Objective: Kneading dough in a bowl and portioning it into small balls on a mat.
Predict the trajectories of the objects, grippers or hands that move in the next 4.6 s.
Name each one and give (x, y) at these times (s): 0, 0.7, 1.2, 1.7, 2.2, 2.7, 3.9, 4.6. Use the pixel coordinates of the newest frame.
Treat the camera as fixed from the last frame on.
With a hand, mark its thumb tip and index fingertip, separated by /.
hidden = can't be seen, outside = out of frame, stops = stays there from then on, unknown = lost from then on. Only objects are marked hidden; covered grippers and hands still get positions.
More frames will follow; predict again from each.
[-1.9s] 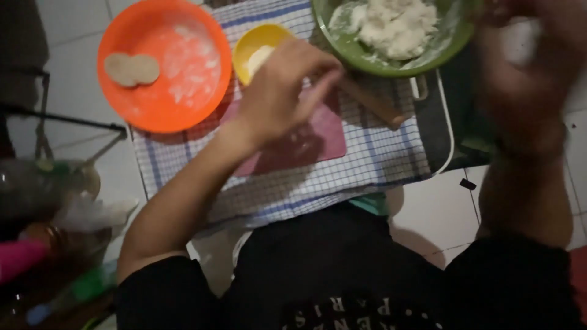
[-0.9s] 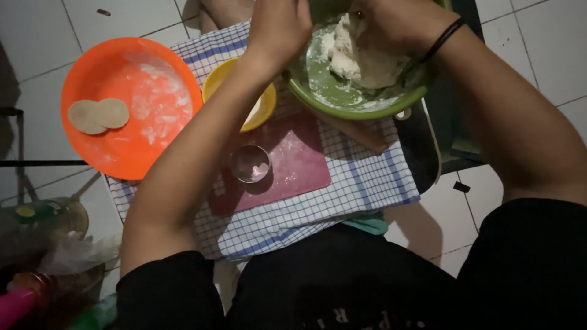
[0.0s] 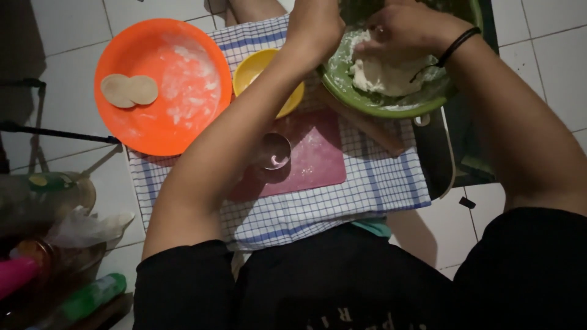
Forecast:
green mixing bowl: (396, 55) (396, 57) (397, 58) (402, 34) stops
large lump of dough: (385, 68) (369, 42) (369, 45) (374, 54) (370, 62) (368, 68) (381, 53) (382, 50)
left hand: (331, 16)/(333, 15) (331, 22)/(335, 4) (332, 18)/outside (369, 23)/outside (367, 37)/(379, 20) (370, 42)/(368, 35) (377, 47)/(381, 27) (391, 41)/(396, 1)
right hand: (361, 48)/(382, 38) (386, 29)/(395, 27) (397, 22)/(407, 20) (399, 52)/(399, 33) (396, 52)/(390, 28) (396, 43)/(389, 33) (418, 24)/(412, 6) (429, 8)/outside

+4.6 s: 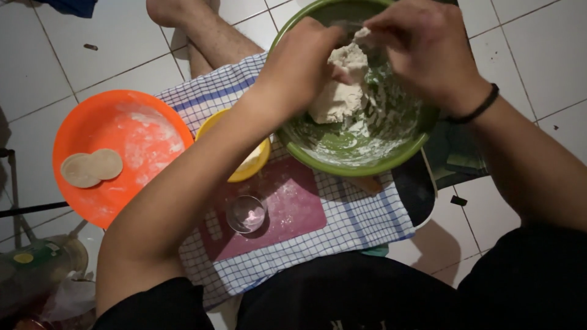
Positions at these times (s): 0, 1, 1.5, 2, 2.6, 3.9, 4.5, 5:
green mixing bowl: (354, 87) (354, 87) (354, 87) (354, 87) (354, 87) (334, 114) (318, 134) (318, 134)
large lump of dough: (341, 87) (343, 95) (339, 96) (340, 96) (343, 91) (296, 120) stops
small piece of dough: hidden hidden hidden hidden (360, 43) (213, 210) (208, 206) (215, 205)
left hand: (349, 75)/(346, 37) (334, 75)/(335, 66) (332, 69)/(334, 56) (333, 69)/(331, 66) (339, 76)/(340, 53) (222, 214)/(210, 200) (218, 208)/(208, 196) (221, 211)/(215, 198)
right hand: (382, 40)/(368, 28) (362, 59)/(351, 46) (356, 66)/(347, 52) (363, 58)/(351, 51) (364, 50)/(357, 38) (351, 139)/(343, 135) (358, 181)/(379, 153) (427, 160)/(429, 143)

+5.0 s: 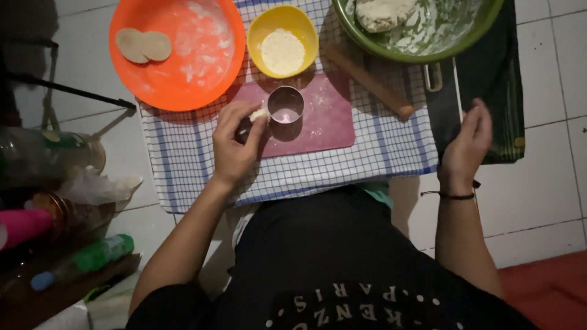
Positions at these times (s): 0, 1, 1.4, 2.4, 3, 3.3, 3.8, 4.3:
small piece of dough: (260, 115) (280, 97) (287, 95) (284, 92) (282, 89) (267, 90) (275, 71) (286, 77)
left hand: (264, 121)/(261, 107) (271, 99)/(273, 88) (292, 104)/(286, 94) (290, 97)/(284, 87) (285, 94)/(279, 74) (269, 93)/(271, 81) (276, 78)/(281, 61) (292, 86)/(290, 67)
right hand: (474, 114)/(477, 101) (331, 78)/(323, 66) (334, 75)/(328, 59) (332, 73)/(325, 55) (335, 74)/(328, 56) (336, 114)/(332, 97) (318, 65)/(307, 44) (342, 78)/(349, 63)

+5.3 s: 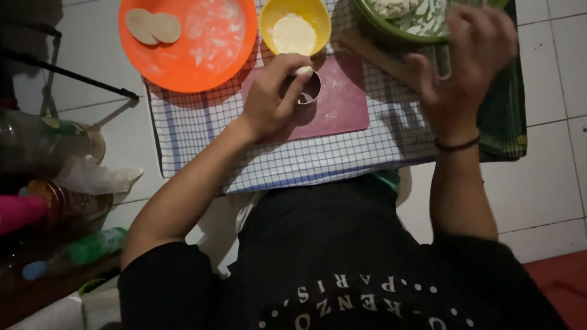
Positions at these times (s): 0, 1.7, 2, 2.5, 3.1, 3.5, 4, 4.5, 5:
green mixing bowl: (427, 13) hidden hidden (424, 15) (442, 10) stops
small piece of dough: (304, 71) (306, 78) (306, 76) (306, 74) (299, 71) (288, 68) (300, 87) (315, 109) (316, 105)
metal ring cutter: (305, 88) (305, 88) (305, 88) (305, 88) (305, 88) (303, 93) (353, 35) (344, 22) (343, 20)
wooden rolling pin: (383, 60) (383, 60) (383, 60) (383, 60) (380, 51) (429, 68) stops
left hand: (307, 78)/(310, 63) (311, 83)/(313, 72) (312, 82)/(314, 71) (309, 82)/(313, 70) (302, 80)/(305, 64) (289, 74)/(297, 61) (307, 91)/(307, 78) (323, 125)/(319, 103) (321, 118)/(320, 101)

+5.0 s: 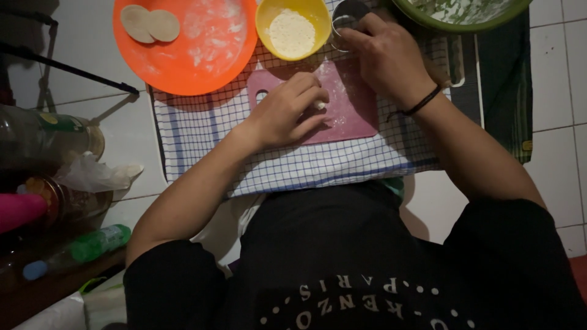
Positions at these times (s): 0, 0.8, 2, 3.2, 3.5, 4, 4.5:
small piece of dough: (320, 105) (305, 84) (265, 41) (317, 100) (294, 72) (288, 72) (264, 49)
left hand: (325, 118)/(324, 101) (302, 95)/(314, 81) (279, 54)/(265, 31) (325, 111)/(324, 101) (299, 75)/(301, 73) (297, 77)/(298, 74) (268, 55)/(267, 35)
right hand: (359, 43)/(341, 33) (312, 36)/(301, 16) (295, 28)/(290, 24) (297, 25)/(294, 24) (297, 19)/(299, 18) (301, 23)/(306, 21) (322, 97)/(318, 93)

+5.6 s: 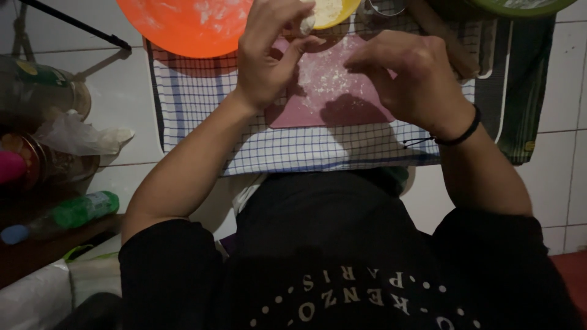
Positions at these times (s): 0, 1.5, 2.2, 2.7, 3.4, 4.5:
small piece of dough: (307, 24) (386, 46) (382, 56) (380, 55) (355, 66) (345, 57)
left hand: (319, 38)/(309, 2) (309, 21)/(316, 7) (320, 15)/outside outside (356, 70)/(352, 59) (350, 76)/(343, 46)
right hand: (356, 71)/(353, 65) (376, 54)/(370, 42) (378, 67)/(373, 53) (373, 69)/(374, 48) (359, 73)/(362, 43) (351, 69)/(350, 48)

